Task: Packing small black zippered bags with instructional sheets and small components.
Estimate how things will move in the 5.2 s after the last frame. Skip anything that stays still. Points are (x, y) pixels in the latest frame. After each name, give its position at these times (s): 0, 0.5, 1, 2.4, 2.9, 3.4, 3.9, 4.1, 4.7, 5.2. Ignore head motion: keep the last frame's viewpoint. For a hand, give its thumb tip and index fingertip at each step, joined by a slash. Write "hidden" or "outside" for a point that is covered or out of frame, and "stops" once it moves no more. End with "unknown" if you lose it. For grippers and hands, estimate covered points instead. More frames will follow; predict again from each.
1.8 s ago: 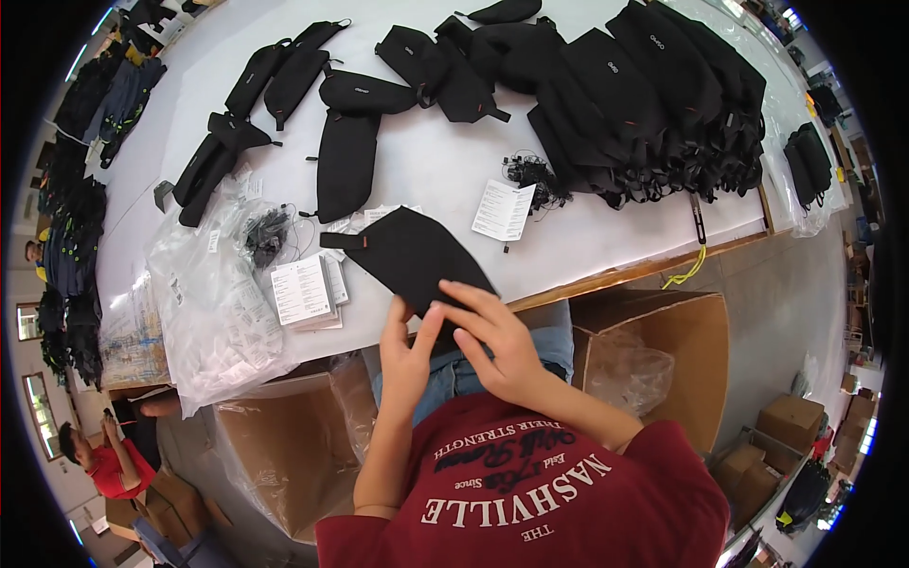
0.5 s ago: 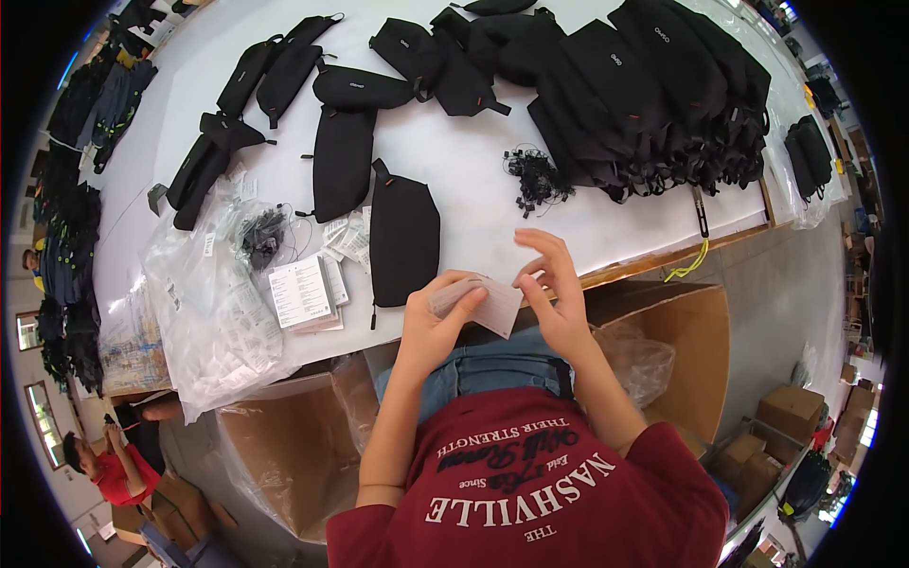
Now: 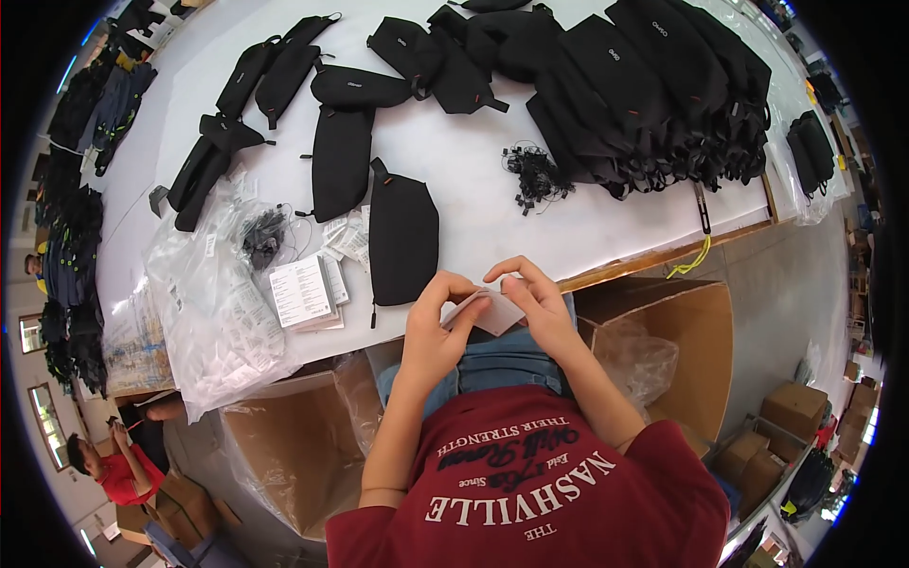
black zippered pouch: (403, 237) (403, 237) (403, 237) (405, 239) (452, 277) (425, 319) (427, 320) (442, 321) (437, 320) (443, 311)
black and white paper hang tag: (486, 308) (485, 310) (485, 319) (504, 295) (551, 262) (521, 297) (475, 350) (481, 391) (489, 341) (504, 347)
black tag string: (500, 281) (504, 284) (496, 296) (519, 294) (540, 289) (449, 381) (504, 349) (496, 359) (496, 376) (505, 388)
left hand: (483, 302)/(475, 293) (479, 311)/(478, 295) (469, 299)/(468, 294) (400, 164)/(377, 166) (504, 340)/(524, 328) (435, 388)/(424, 387) (404, 389)/(395, 384) (440, 399)/(430, 388) (488, 385)/(485, 378) (500, 388)/(484, 365)
right hand: (501, 285)/(492, 278) (507, 288)/(510, 285) (501, 300)/(504, 295) (518, 302)/(516, 299) (550, 285)/(550, 281) (463, 389)/(459, 380) (530, 342)/(538, 327) (538, 353)/(545, 336) (499, 364)/(506, 370) (498, 380)/(514, 386)

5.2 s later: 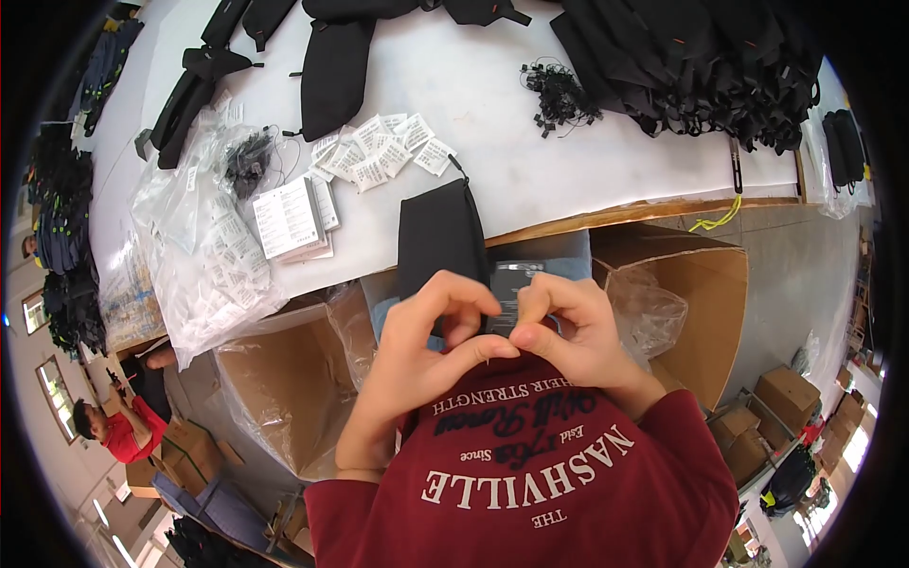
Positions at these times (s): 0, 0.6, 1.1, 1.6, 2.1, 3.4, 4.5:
black zippered pouch: (440, 241) (477, 211) (457, 227) (466, 196) (471, 198) (469, 198) (456, 187)
black and white paper hang tag: (514, 291) (598, 222) (556, 248) (527, 240) (638, 248) (484, 173) hidden
black tag string: (511, 338) (583, 266) (587, 245) (589, 228) (590, 216) hidden hidden
left hand: (505, 336)/(488, 309) (428, 226)/(431, 207) (438, 250)/(439, 235) (451, 243)/(445, 232) (471, 237)/(461, 179) (443, 242)/(446, 223) (352, 170)/(339, 166)
right hand: (504, 329)/(522, 336) (597, 274)/(607, 287) (602, 227)/(597, 214) (526, 253)/(536, 216) (618, 260)/(629, 212) (514, 188)/(521, 185) (500, 222)/(523, 215)

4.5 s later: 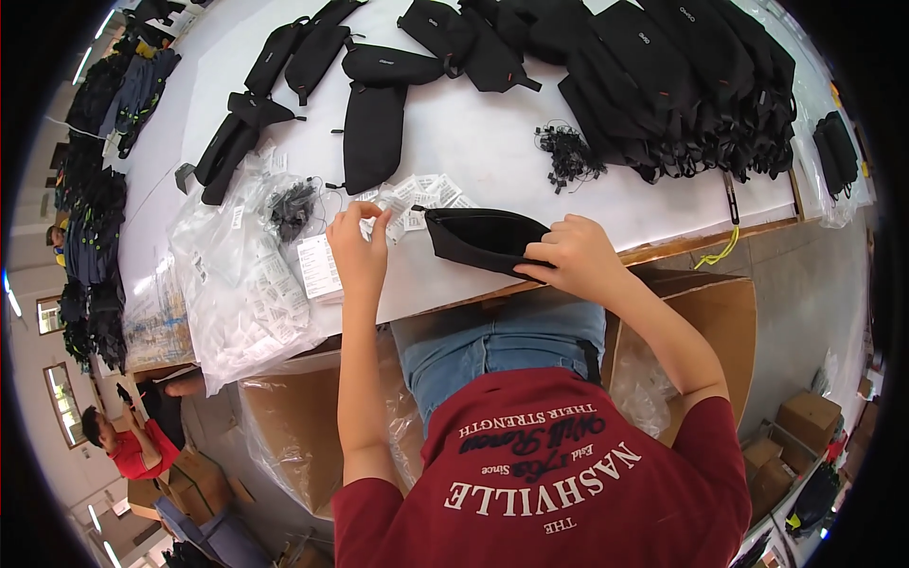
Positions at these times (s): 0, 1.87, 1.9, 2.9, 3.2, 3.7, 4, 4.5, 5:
black zippered pouch: (486, 239) (504, 275) (501, 272) (486, 245) (498, 277) (521, 285) (762, 133) (773, 48) (781, 54)
left hand: (392, 220)/(382, 216) (507, 272)/(514, 260) (501, 266)/(512, 260) (449, 261)/(471, 250) (453, 272)/(436, 227) (449, 275)/(450, 260) (341, 245)/(341, 234) (330, 251)/(283, 252) (318, 258)/(281, 252)
right hand: (524, 269)/(544, 263) (540, 234)/(549, 229) (534, 242)/(543, 237) (528, 306)/(513, 247) (563, 271)/(550, 238) (577, 274)/(563, 257) (799, 201)/(800, 176) (792, 75)/(795, 66) (658, 152)/(657, 142)

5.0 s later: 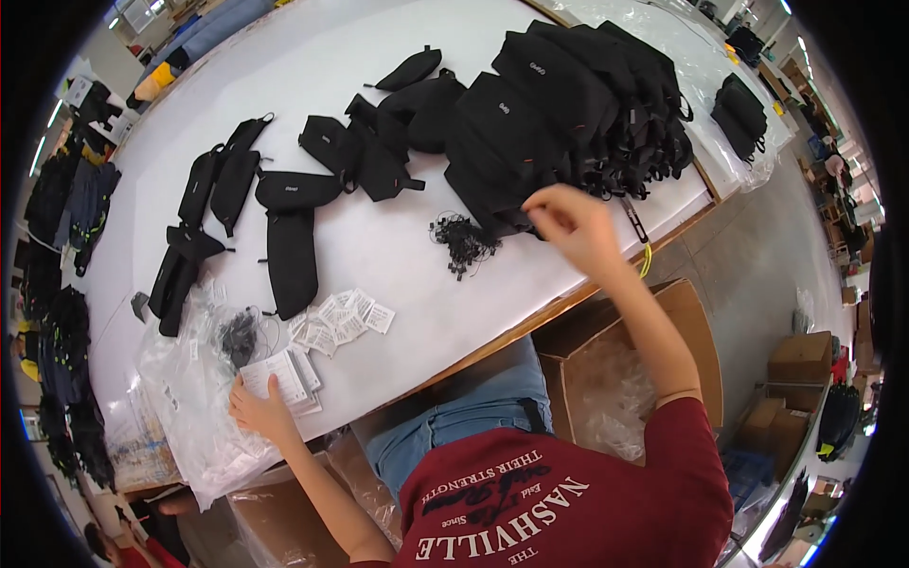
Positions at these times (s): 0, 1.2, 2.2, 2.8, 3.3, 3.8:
black and white paper hang tag: (273, 381) (333, 375) (401, 376) (414, 402) (479, 365) (482, 365)
black tag string: hidden (450, 288) (426, 349) (420, 379) (476, 321) (492, 344)
left hand: (270, 379)/(237, 378) (357, 370)/(340, 347) (415, 368)/(402, 357) (412, 379)/(411, 376) (470, 300)/(465, 301) (391, 205)/(396, 189)
right hand: (536, 216)/(533, 207) (447, 285)/(452, 281) (428, 349)/(428, 334) (428, 380)/(427, 373) (475, 347)/(476, 350) (483, 356)/(484, 357)

